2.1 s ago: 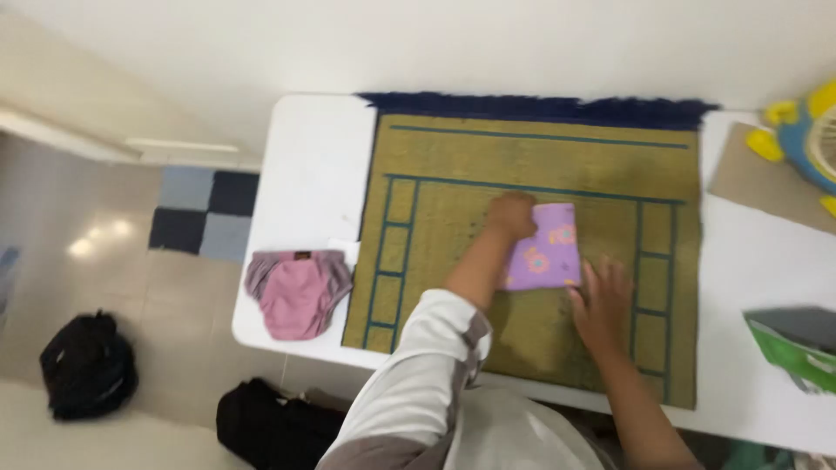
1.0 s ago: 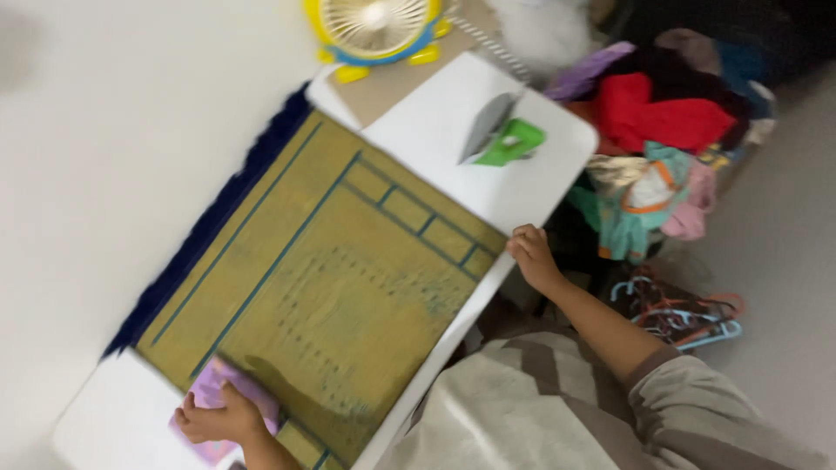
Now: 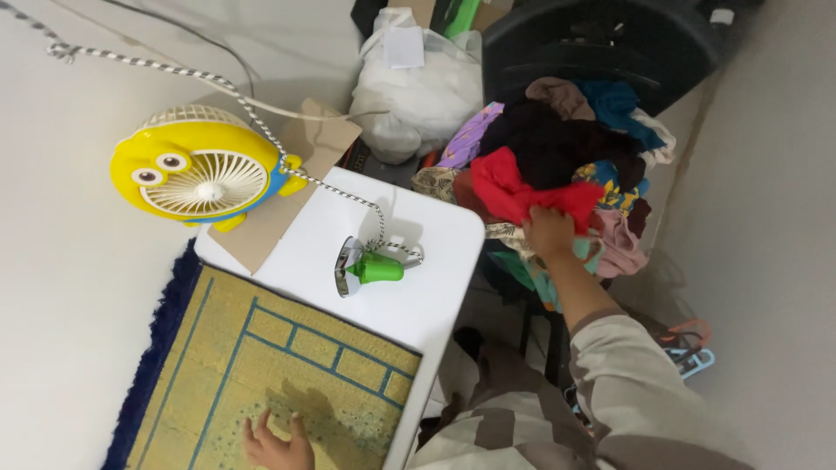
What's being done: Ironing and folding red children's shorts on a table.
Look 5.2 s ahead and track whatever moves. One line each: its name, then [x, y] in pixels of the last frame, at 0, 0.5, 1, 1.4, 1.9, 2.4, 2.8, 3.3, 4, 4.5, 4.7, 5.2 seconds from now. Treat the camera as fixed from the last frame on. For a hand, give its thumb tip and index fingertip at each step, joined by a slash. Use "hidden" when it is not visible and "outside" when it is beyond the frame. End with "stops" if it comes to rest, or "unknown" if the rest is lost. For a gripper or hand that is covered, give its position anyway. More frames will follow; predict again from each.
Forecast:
red children's shorts: [529, 192] [541, 179] [552, 207] [443, 363] [410, 359] [410, 354] [399, 361] [403, 356] [391, 346] [320, 358] [326, 376] [330, 453]
mint green garment with orange trim: [555, 272] [555, 272] [555, 272] [555, 272] [521, 250] [525, 256] [544, 258] stops
left hand: [297, 416]/[265, 413] [301, 393]/[274, 384] [327, 390]/[307, 378] [438, 392]/[430, 344] [395, 383]/[386, 353] [395, 376]/[382, 344] [385, 381]/[372, 354] [391, 375]/[375, 352] [381, 363]/[366, 345] [313, 384]/[328, 359] [310, 395]/[325, 367] [371, 466]/[391, 414]
right hand: [525, 221]/[535, 215] [589, 185]/[593, 178] [604, 231]/[604, 226] [460, 362]/[460, 352] [517, 247]/[544, 227] [499, 255]/[522, 228] [519, 199]/[546, 153] [571, 160]/[587, 151] [533, 180]/[556, 153] [510, 243]/[521, 207] [505, 247]/[520, 216] outside/[367, 427]

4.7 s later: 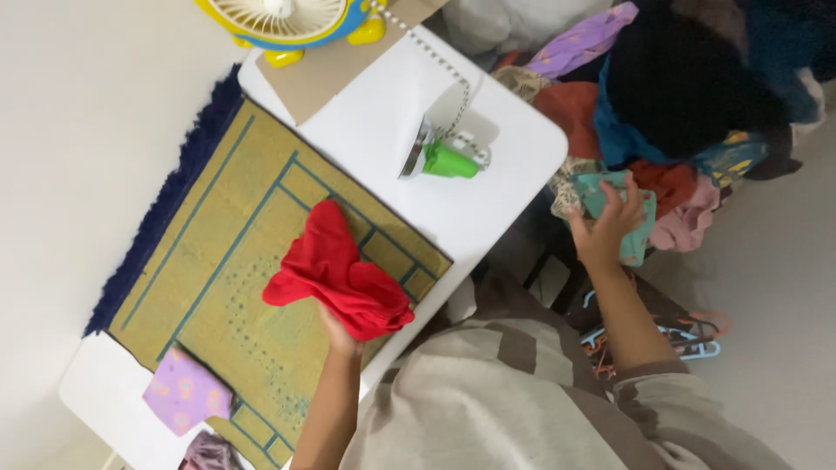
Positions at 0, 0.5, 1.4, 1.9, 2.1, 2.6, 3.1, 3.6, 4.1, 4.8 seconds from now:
red children's shorts: [337, 277] [364, 338] [239, 439] [242, 382] [269, 350] [289, 334] [299, 344] [229, 394] [245, 355] [237, 379]
left hand: [316, 290]/[335, 265] [362, 374]/[390, 332] outside/[189, 454] [180, 447]/[200, 426] [234, 427]/[221, 426] [275, 429]/[269, 437] [253, 367]/[231, 352] [176, 417]/[159, 414] [243, 428]/[246, 431] [167, 396]/[142, 377]
right hand: [568, 210]/[603, 184] [395, 406]/[377, 345] [288, 399]/[284, 364] [238, 322]/[248, 294] [321, 323]/[313, 296] [357, 274]/[346, 263] [278, 289]/[261, 283] [255, 325]/[239, 321] [296, 335]/[306, 336] [192, 303]/[167, 289]

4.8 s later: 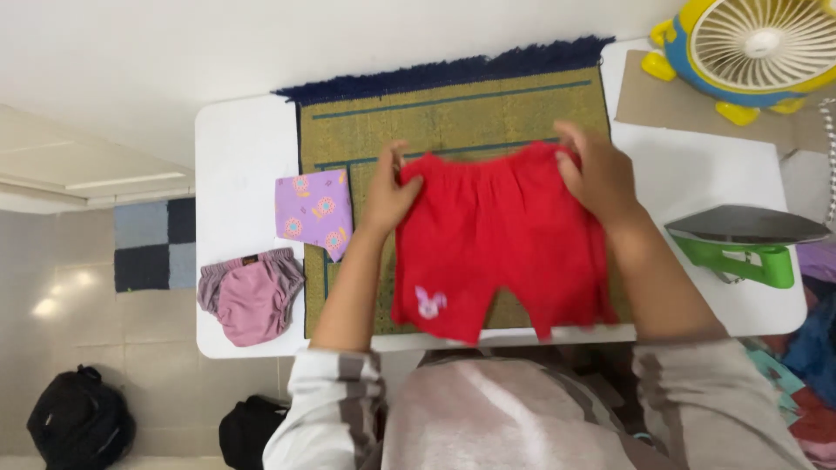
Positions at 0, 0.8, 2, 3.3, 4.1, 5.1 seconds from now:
red children's shorts: [500, 238] [483, 212] stops
left hand: [419, 188]/[416, 154] [389, 287]/[388, 273] [416, 284]/[394, 249] [433, 214]/[429, 190] [430, 217]/[418, 180] [419, 273]/[405, 235]
right hand: [560, 155]/[560, 125] [461, 295]/[462, 282] [405, 230]/[401, 196] [446, 169]/[446, 158] [437, 221]/[441, 188] [419, 282]/[424, 244]

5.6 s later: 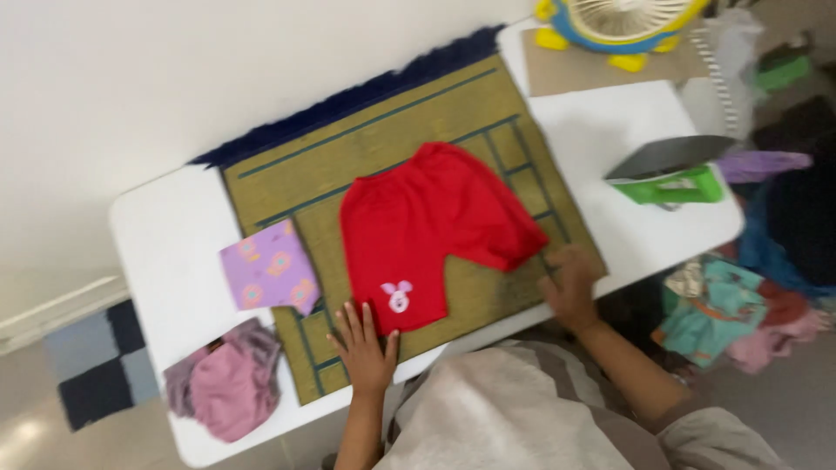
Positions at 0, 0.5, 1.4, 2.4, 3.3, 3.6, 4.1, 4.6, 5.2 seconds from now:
green clothes iron: [670, 172] [645, 168] [427, 292] [438, 305] [407, 251] [395, 229] [389, 222] [386, 216] [396, 263]
left hand: [396, 330]/[363, 304] [462, 342]/[431, 307] [353, 349]/[350, 346] [338, 361]/[331, 359] [400, 337]/[367, 314] [393, 323]/[369, 294] [389, 324]/[365, 295] [392, 325]/[368, 295] [386, 359]/[357, 331]
right hand: [544, 281]/[554, 258] [668, 179]/[682, 167] [392, 331]/[393, 303] [399, 346]/[397, 315] [361, 263]/[375, 244] [348, 238]/[364, 220] [343, 227]/[360, 211] [342, 217]/[356, 200] [353, 282]/[361, 258]

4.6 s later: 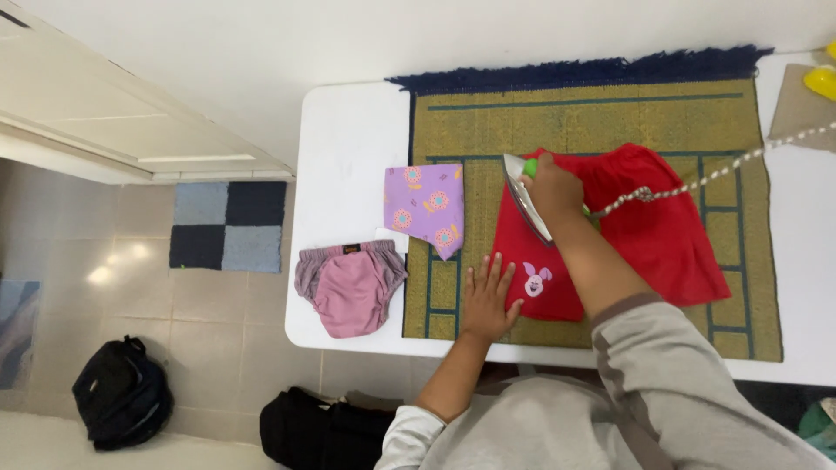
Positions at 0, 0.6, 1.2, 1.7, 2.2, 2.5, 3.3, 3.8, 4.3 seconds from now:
red children's shorts: [606, 226] [606, 226] [606, 226] [606, 226] [606, 226] [606, 226] [605, 222] [616, 218] [619, 213]
green clothes iron: [536, 196] [529, 248] [536, 298] [577, 280] [577, 260] [580, 250] [595, 240] [607, 221] [612, 209]
left hand: [520, 301]/[510, 263] [500, 329]/[485, 290] [483, 336]/[459, 301] [541, 292]/[533, 250] [545, 282]/[528, 237] [539, 252]/[538, 217] [588, 159]/[601, 143] [607, 152]/[626, 147] [581, 133]/[580, 119]
right hand: [521, 177]/[544, 166] [508, 244]/[524, 224] [510, 310]/[527, 288] [571, 270]/[592, 254] [573, 250]/[594, 241] [577, 242]/[598, 226] [590, 231]/[607, 222] [605, 219]/[620, 199] [613, 203]/[627, 185]

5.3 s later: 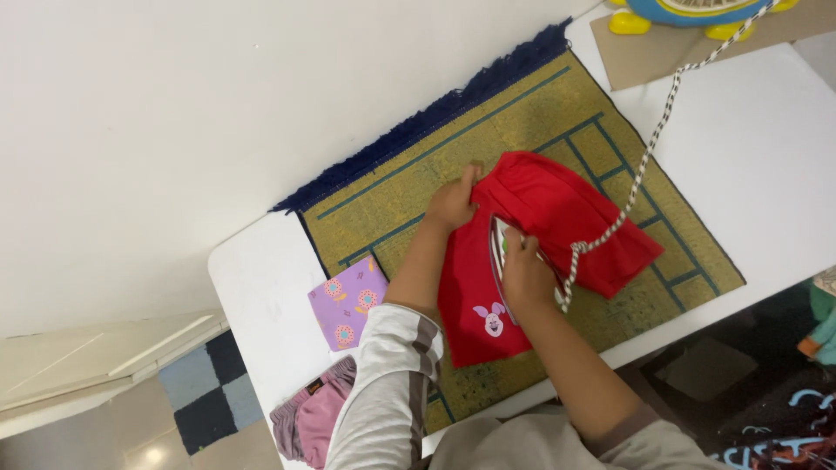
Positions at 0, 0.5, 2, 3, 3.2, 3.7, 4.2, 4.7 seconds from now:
red children's shorts: [533, 245] [532, 249] [523, 253] [514, 251] stops
green clothes iron: [515, 261] [511, 259] [495, 265] [469, 279] [468, 275] [457, 275] [441, 256] [453, 313]
left hand: [478, 205]/[477, 173] [474, 210]/[490, 204] [440, 228]/[419, 200] [446, 325]/[434, 326] [449, 349]/[444, 353] [449, 349]/[451, 357] [451, 355]/[453, 358] [449, 360]/[446, 363]
right hand: [515, 255]/[515, 233] [509, 247]/[513, 231] [487, 254]/[496, 235] [454, 276]/[455, 260] [453, 262]/[461, 245] [440, 272]/[439, 254] [425, 248]/[425, 228] [436, 316]/[429, 296]

